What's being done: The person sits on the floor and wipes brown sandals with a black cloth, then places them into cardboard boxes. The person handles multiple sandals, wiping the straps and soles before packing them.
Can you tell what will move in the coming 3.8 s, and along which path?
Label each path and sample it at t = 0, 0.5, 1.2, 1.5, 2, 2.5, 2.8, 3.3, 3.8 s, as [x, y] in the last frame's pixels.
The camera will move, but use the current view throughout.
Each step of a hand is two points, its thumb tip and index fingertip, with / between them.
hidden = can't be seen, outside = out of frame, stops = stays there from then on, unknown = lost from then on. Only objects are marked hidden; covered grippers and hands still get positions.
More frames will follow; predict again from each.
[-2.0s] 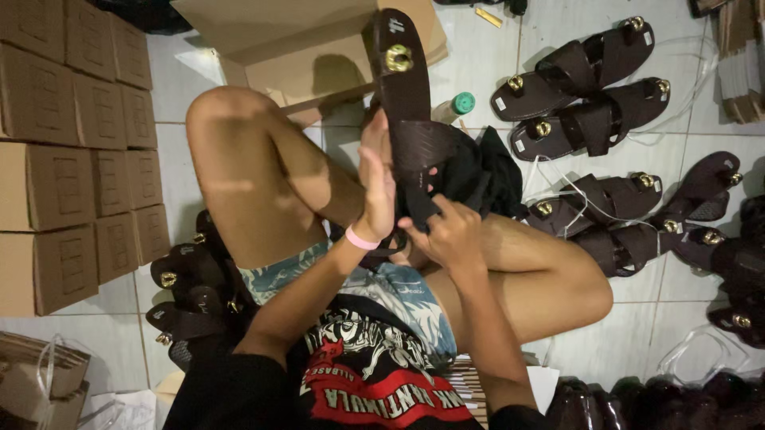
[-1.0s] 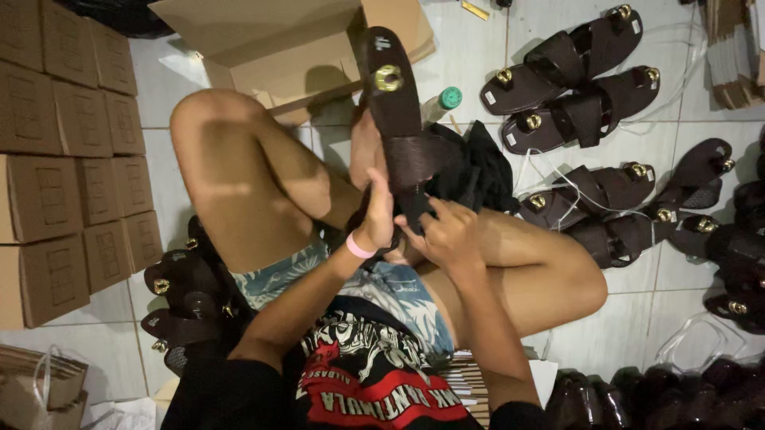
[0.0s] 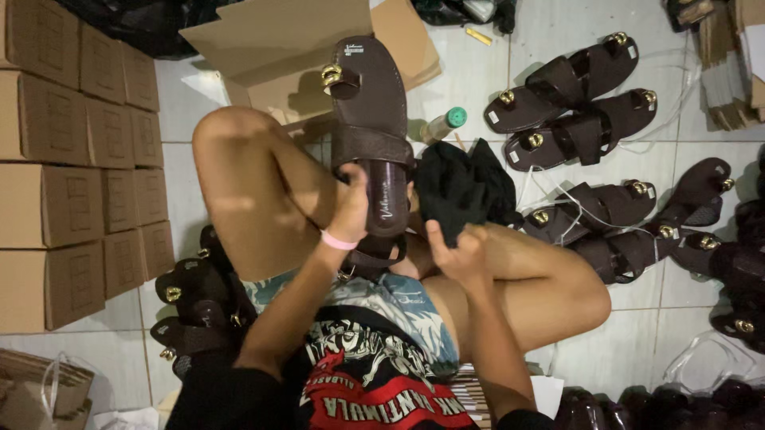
brown sandal with gold toe ornament: [372, 135] [290, 215] [292, 238] [292, 247] stops
brown sandal with gold toe ornament: [377, 254] [377, 254] [359, 231] [364, 143] [406, 152] [408, 147] [439, 159] [442, 163] [434, 164]
left hand: [358, 165]/[385, 157] [262, 261]/[272, 217] [334, 222]/[362, 209] [364, 201]/[351, 152] [344, 210]/[372, 172] [332, 203]/[371, 159] [378, 221]/[406, 171] [409, 229]/[415, 177] [382, 224]/[407, 174]
right hand: [432, 222]/[437, 225] [465, 203]/[465, 225] [507, 202]/[504, 215] [453, 226]/[459, 221] [421, 234]/[424, 224] [423, 242]/[423, 227] [405, 237]/[423, 238] [418, 234]/[439, 248] [406, 254]/[429, 254]

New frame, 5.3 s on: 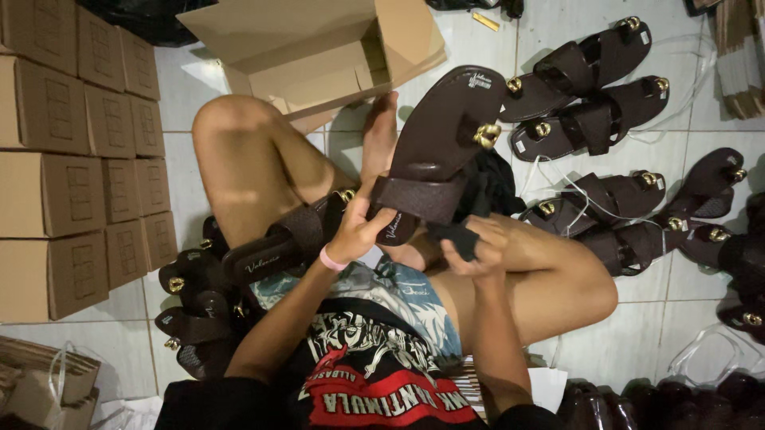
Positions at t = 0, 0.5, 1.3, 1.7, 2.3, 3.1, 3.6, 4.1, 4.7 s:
brown sandal with gold toe ornament: [290, 239] [290, 239] [290, 239] [299, 271] [242, 264] outside [249, 19] outside [241, 5]
brown sandal with gold toe ornament: [436, 155] [435, 172] [428, 280] [565, 228] [559, 164] [378, 102] [342, 115] [314, 86] [327, 107]
black cloth: [484, 197] [491, 207] [470, 166] stops
left hand: [393, 210]/[392, 174] [387, 217]/[394, 191] [369, 297]/[381, 267] [267, 329]/[288, 277] [204, 180]/[216, 166] [202, 51]/[143, 6] [272, 92]/[245, 55] [264, 50]/[271, 0] [256, 51]/[258, 9]
right hand: [442, 241]/[454, 239] [504, 240]/[491, 220] [488, 242]/[474, 227] [692, 294]/[673, 252] [646, 252]/[620, 193] [454, 117]/[456, 94] [375, 125]/[397, 108] [367, 95]/[370, 46] [388, 98]/[381, 64]

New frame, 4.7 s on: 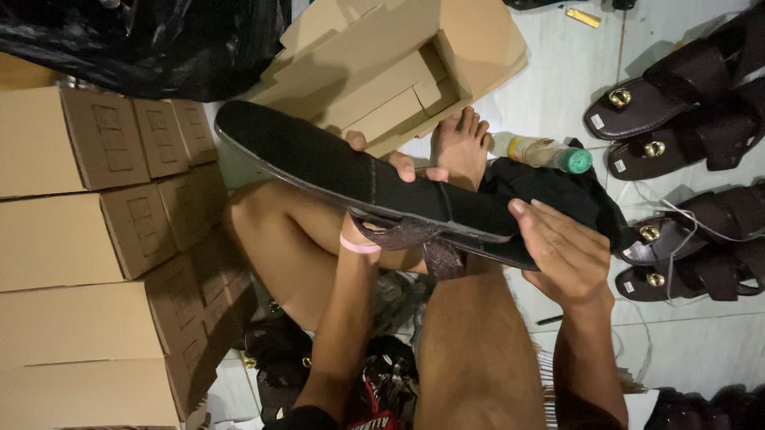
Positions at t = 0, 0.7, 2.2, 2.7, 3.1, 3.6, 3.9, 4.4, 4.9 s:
brown sandal with gold toe ornament: [359, 173] [353, 129] [348, 143] [346, 159] [359, 188] [351, 129] [348, 127] [368, 111] [366, 107]
brown sandal with gold toe ornament: [448, 245] [482, 200] [467, 177] [479, 191] [492, 216] [556, 203] [481, 179] [444, 140] [418, 132]
left hand: [367, 202]/[363, 147] [412, 193]/[374, 115] [407, 205]/[331, 145] [189, 242]/[253, 153] [269, 182]/[287, 161] [312, 177]/[289, 131] [313, 184]/[302, 146] [327, 181]/[336, 147] [321, 161]/[332, 119]
right hand: [521, 227]/[523, 206] [514, 201]/[481, 171] [470, 199]/[462, 175] [518, 196]/[497, 172] [521, 223]/[503, 190] [634, 236]/[621, 200] [543, 215]/[532, 182] [501, 166]/[489, 138] [476, 149]/[460, 131]

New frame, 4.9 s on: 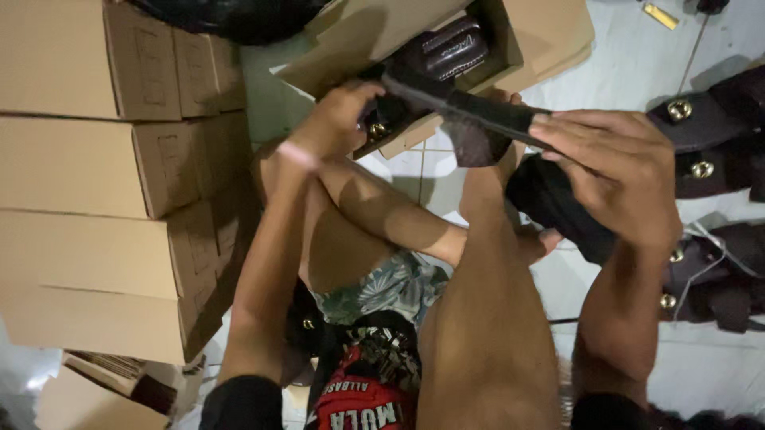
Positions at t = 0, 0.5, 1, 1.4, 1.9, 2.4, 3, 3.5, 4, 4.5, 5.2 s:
brown sandal with gold toe ornament: [418, 78] [383, 133] hidden hidden hidden hidden hidden hidden hidden hidden hidden
brown sandal with gold toe ornament: [472, 113] [418, 76] [430, 68] [416, 75] [413, 78] [418, 63] [419, 67] [419, 67] [419, 67] [419, 67] hidden
cardboard shoe box: [406, 66] [406, 66] [406, 66] [380, 72] [390, 89] [400, 61] [392, 67] [378, 100] [363, 116] [346, 134] [364, 79]
left hand: [361, 127]/[381, 85] [356, 158]/[365, 124] [374, 122]/[384, 60] [379, 133]/[386, 102] [325, 126]/[312, 82] [327, 95]/[318, 46] [320, 101]/[306, 34] [322, 127]/[304, 69] [336, 134]/[287, 57] [335, 134]/[282, 60] [327, 112]/[248, 39]
right hand: [544, 143]/[535, 121] [476, 99]/[453, 83] [487, 75]/[496, 36] [480, 68]/[481, 36] [516, 92]/[529, 37] [505, 95]/[518, 17] [503, 96]/[513, 40] [460, 68]/[447, 26] [450, 111]/[448, 95] [399, 39]/outside [417, 121]/[387, 75]

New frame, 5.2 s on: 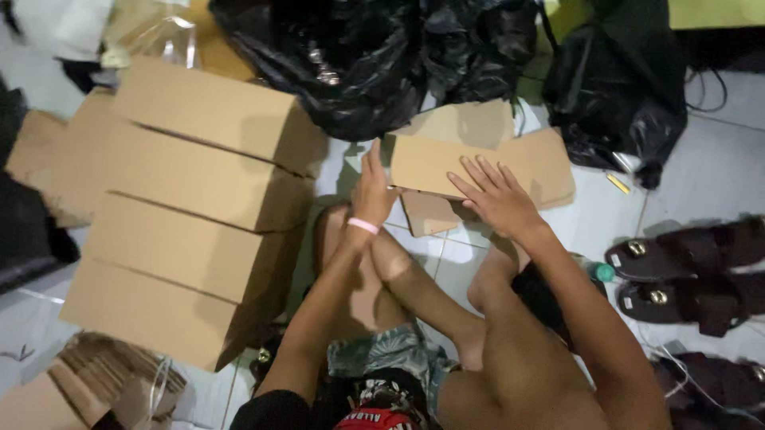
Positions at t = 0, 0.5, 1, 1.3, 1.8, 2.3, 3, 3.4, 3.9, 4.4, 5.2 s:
cardboard shoe box: [452, 167] [462, 168] [462, 171] [461, 169] [392, 168] [179, 78] [190, 87] stops
cardboard shoe box: [532, 165] [532, 165] [532, 165] [532, 165] [532, 165] [532, 165] [480, 167] [520, 128] [486, 180] [477, 181] [476, 188]
left hand: [407, 186]/[380, 133] [436, 192]/[443, 181] [423, 195]/[435, 183] [425, 208]/[435, 193] [397, 196]/[357, 176] [149, 82]/[150, 107] [444, 219]/[464, 211] [436, 243]/[467, 215] [427, 270]/[449, 223] [422, 189]/[431, 168] [430, 182]/[433, 166]
right hand: [465, 205]/[453, 172] [480, 205]/[467, 175] [496, 205]/[480, 188] [479, 207]/[476, 174] [440, 233]/[475, 172] [448, 234]/[450, 221] [462, 231]/[463, 223] [499, 235]/[513, 211] [513, 218]/[512, 202] [477, 189]/[498, 171] [535, 189]/[541, 183]

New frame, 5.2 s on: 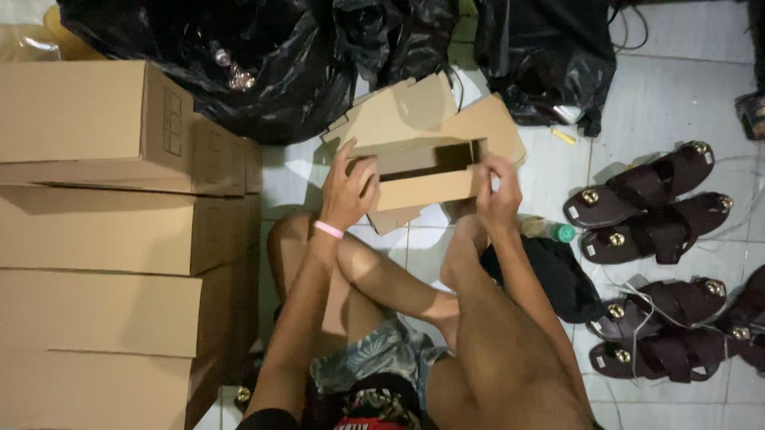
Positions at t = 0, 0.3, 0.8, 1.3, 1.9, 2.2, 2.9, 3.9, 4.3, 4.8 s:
cardboard shoe box: [424, 173] [425, 173] [426, 176] [407, 172] [415, 153] stops
pair of brown sandals: hidden hidden hidden hidden hidden outside outside outside [359, 241] [438, 227]
left hand: [375, 178]/[374, 161] [382, 177]/[370, 155] [382, 161]/[370, 148] [319, 138]/[334, 157] [285, 307]/[266, 294] [302, 356]/[288, 331] [263, 429]/[217, 410] outside [347, 269]/[325, 240] [381, 215]/[394, 188]
right hand: [483, 165]/[488, 158] [462, 186]/[465, 171] [465, 170]/[480, 141] [454, 215]/[459, 184] [447, 220]/[462, 190] [439, 227]/[442, 202] [431, 240]/[430, 226] [437, 250]/[434, 233] [472, 270]/[468, 237] [550, 240]/[555, 233]

